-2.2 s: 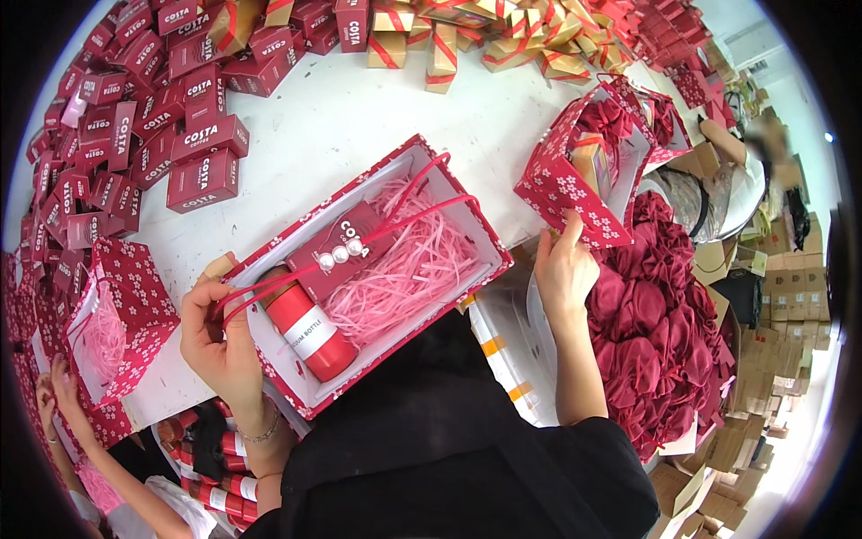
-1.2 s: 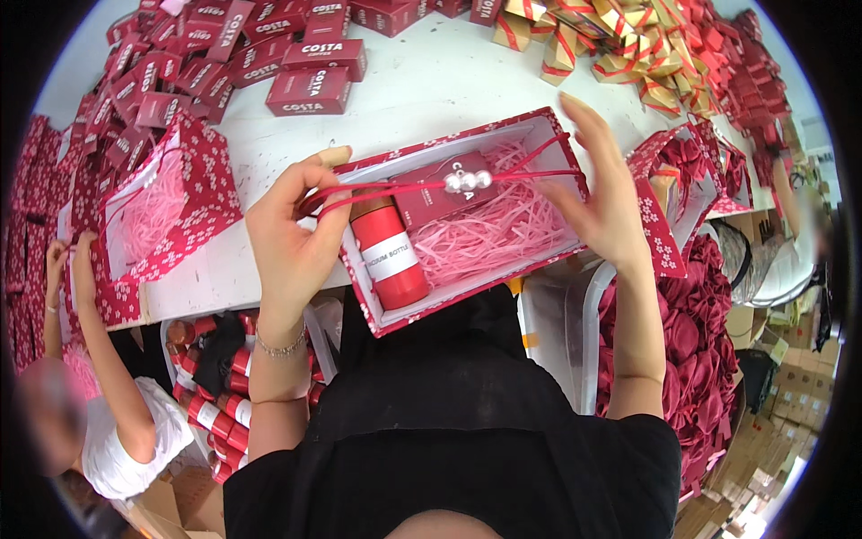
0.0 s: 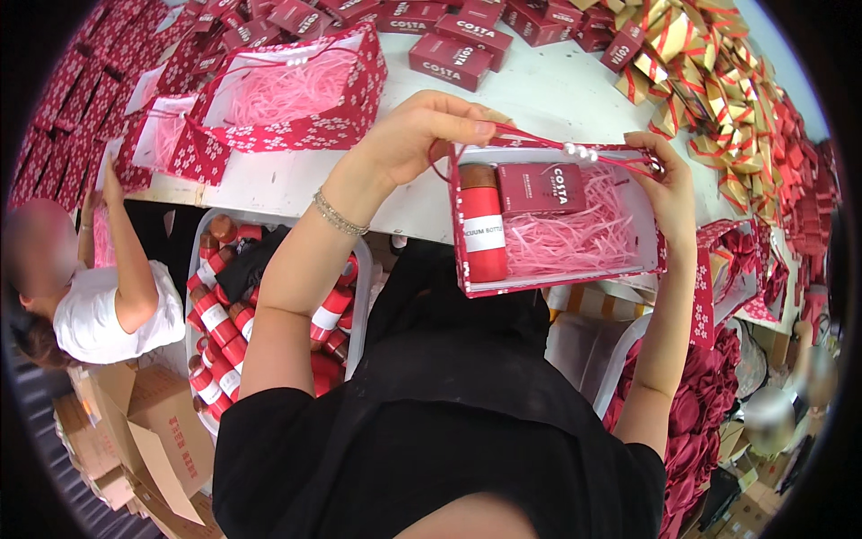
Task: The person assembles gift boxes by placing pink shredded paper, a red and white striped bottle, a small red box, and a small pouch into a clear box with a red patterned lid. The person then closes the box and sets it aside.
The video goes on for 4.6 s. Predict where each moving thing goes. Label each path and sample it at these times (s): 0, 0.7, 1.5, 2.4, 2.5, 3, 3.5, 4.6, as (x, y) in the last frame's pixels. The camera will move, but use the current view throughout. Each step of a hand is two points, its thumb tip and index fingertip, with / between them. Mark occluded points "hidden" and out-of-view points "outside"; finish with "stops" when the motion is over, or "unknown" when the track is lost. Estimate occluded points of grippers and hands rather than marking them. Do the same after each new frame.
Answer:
red floral gift box: (555, 216) (548, 224) (555, 205) (568, 206) (571, 212) (568, 193) (567, 209) (541, 187)
red floral gift box: (725, 276) (725, 276) (725, 276) (725, 276) (725, 276) (725, 276) (726, 258) (766, 267)
left hand: (490, 133)/(495, 142) (522, 204)/(515, 170) (442, 303)/(449, 287) (493, 223)/(504, 210) (489, 156)/(497, 142) (513, 110)/(514, 91) (520, 131)/(528, 118) (494, 92)/(469, 92)
right hand: (631, 166)/(630, 140) (676, 221)/(679, 213) (652, 300)/(655, 284) (652, 245)/(660, 235) (664, 222)/(673, 212) (639, 150)/(639, 139) (704, 257)/(721, 250) (624, 157)/(612, 134)

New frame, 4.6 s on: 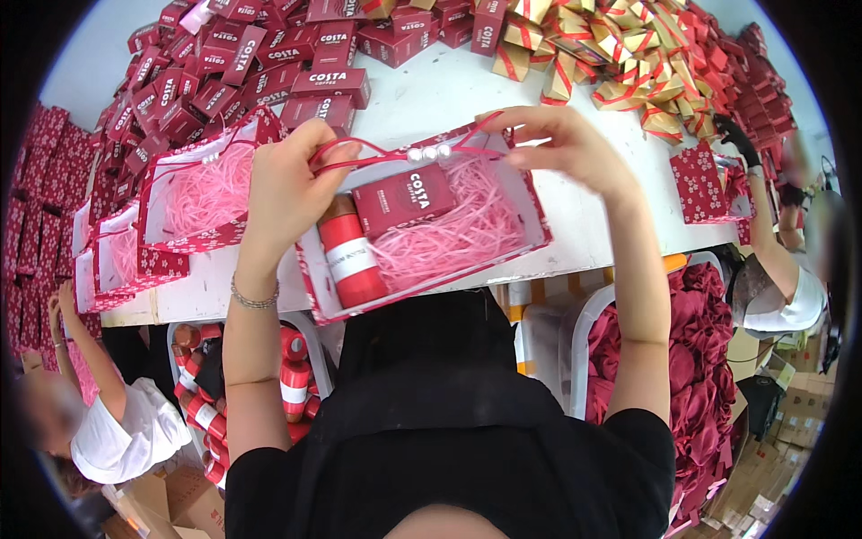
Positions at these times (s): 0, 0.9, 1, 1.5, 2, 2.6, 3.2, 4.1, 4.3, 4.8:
red floral gift box: (424, 222) (487, 220) (484, 226) (471, 231) (474, 227) (501, 234) (491, 239) (498, 231) (487, 228) (466, 219)
gold box with window and red ribbon: hidden (608, 92) (571, 101) (498, 194) (502, 191) (458, 216) (468, 239) stops
dark red satin pouch: hidden hidden hidden hidden hidden hidden (671, 320) (693, 298) (648, 261) (526, 182)
left hand: (347, 147)/(322, 158) (431, 132)/(406, 124) (438, 131)/(437, 90) (433, 112)/(433, 101) (427, 117)/(428, 105) (458, 143)/(492, 127) (504, 183)/(522, 177) (533, 177)/(563, 173) (538, 158)/(576, 157) (514, 139)/(562, 128)
right hand: (507, 154)/(489, 133) (686, 101)/(623, 89) (650, 117)/(580, 99) (570, 151)/(528, 162) (548, 162)/(523, 177) (469, 249)/(491, 217) (649, 323)/(663, 313) (715, 302)/(730, 266) (670, 269)/(705, 209) (538, 167)/(534, 142)

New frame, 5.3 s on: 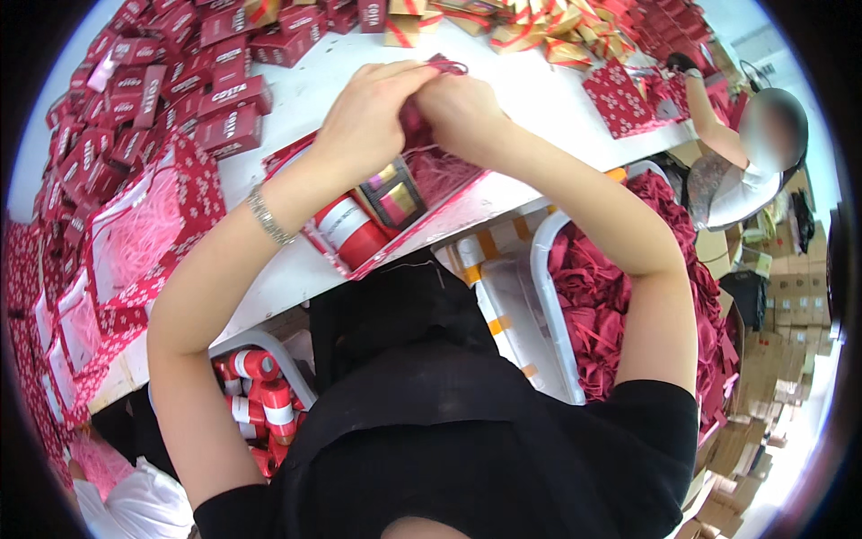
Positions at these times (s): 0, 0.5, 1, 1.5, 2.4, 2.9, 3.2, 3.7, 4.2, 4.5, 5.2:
red floral gift box: (384, 175) (407, 163) (572, 105) (568, 98) stops
red floral gift box: (151, 222) (151, 222) (151, 222) (246, 232) (338, 219) (332, 222) (307, 257) (323, 245) (323, 246) (324, 266) (349, 215)
dark red satin pouch: (420, 121) (432, 106) hidden hidden hidden hidden hidden hidden hidden hidden hidden
pink shredded paper: (140, 232) (140, 232) (140, 232) (140, 232) (348, 232) (347, 240) (333, 259) (364, 226) (326, 221) (380, 190) (380, 190)
red bottle with white label: hidden hidden hidden hidden hidden hidden (244, 422) (285, 394) (220, 413) (239, 318) (312, 231)
left hand: (388, 103)/(435, 68) (389, 95)/(412, 61) (328, 168)/(312, 100) (319, 263)/(323, 238) (332, 269)/(356, 228) (247, 241)/(251, 215) (150, 342)/(146, 316) (290, 406)/(262, 376) (214, 426)/(226, 380) (242, 330)/(243, 326) (247, 174)/(254, 155)
right hand: (436, 121)/(431, 116) (444, 206)/(438, 169) (617, 141)/(611, 125) (367, 142)/(345, 83) (413, 130)/(383, 123) (317, 245)/(286, 247) (315, 248)/(287, 257) (308, 239)/(299, 245) (347, 222)/(327, 239) (251, 187)/(248, 239) (290, 248)/(303, 219)

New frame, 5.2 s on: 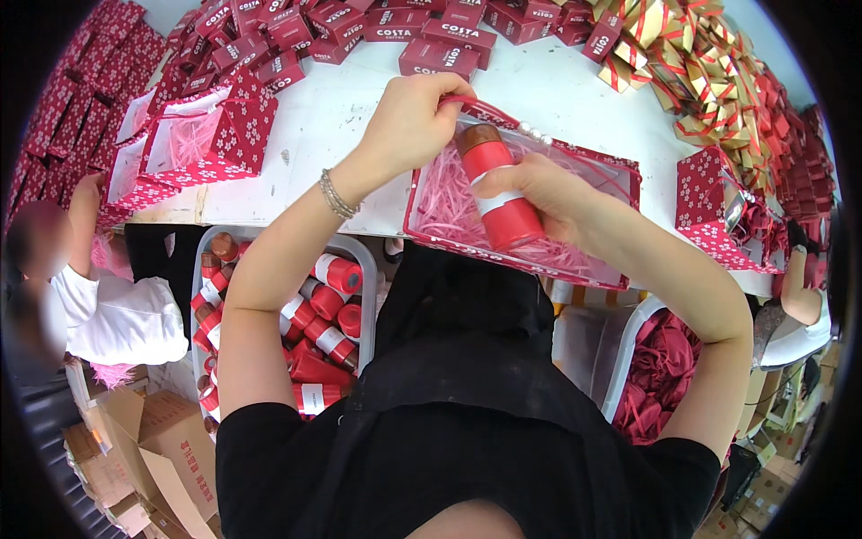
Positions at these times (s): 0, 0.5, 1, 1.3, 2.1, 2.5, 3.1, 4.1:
red floral gift box: (523, 195) (542, 201) (559, 207) (563, 210) (563, 197) stops
pink shredded paper: (492, 216) (492, 216) (492, 216) (492, 216) (565, 196) (560, 213) stops
red bottle with white label: (498, 189) (506, 196) (490, 208) (489, 213) (488, 201) stops
small maroon Costa box: (603, 36) (603, 36) (603, 36) (603, 36) (603, 36) (603, 36) (601, 50) (550, 164)
left hand: (457, 106)/(468, 95) (459, 105)/(475, 100) (466, 118)/(489, 107) (465, 116)/(484, 108) (457, 119)/(479, 108) (451, 114)/(475, 109) (476, 134)/(486, 116) (506, 96)/(530, 89)
right hand: (471, 190)/(481, 174) (489, 196)/(485, 183) (468, 215)/(463, 188) (476, 207)/(471, 193) (550, 211)/(523, 172) (596, 195)/(569, 167) (602, 48)/(600, 23) (598, 191)/(590, 139)

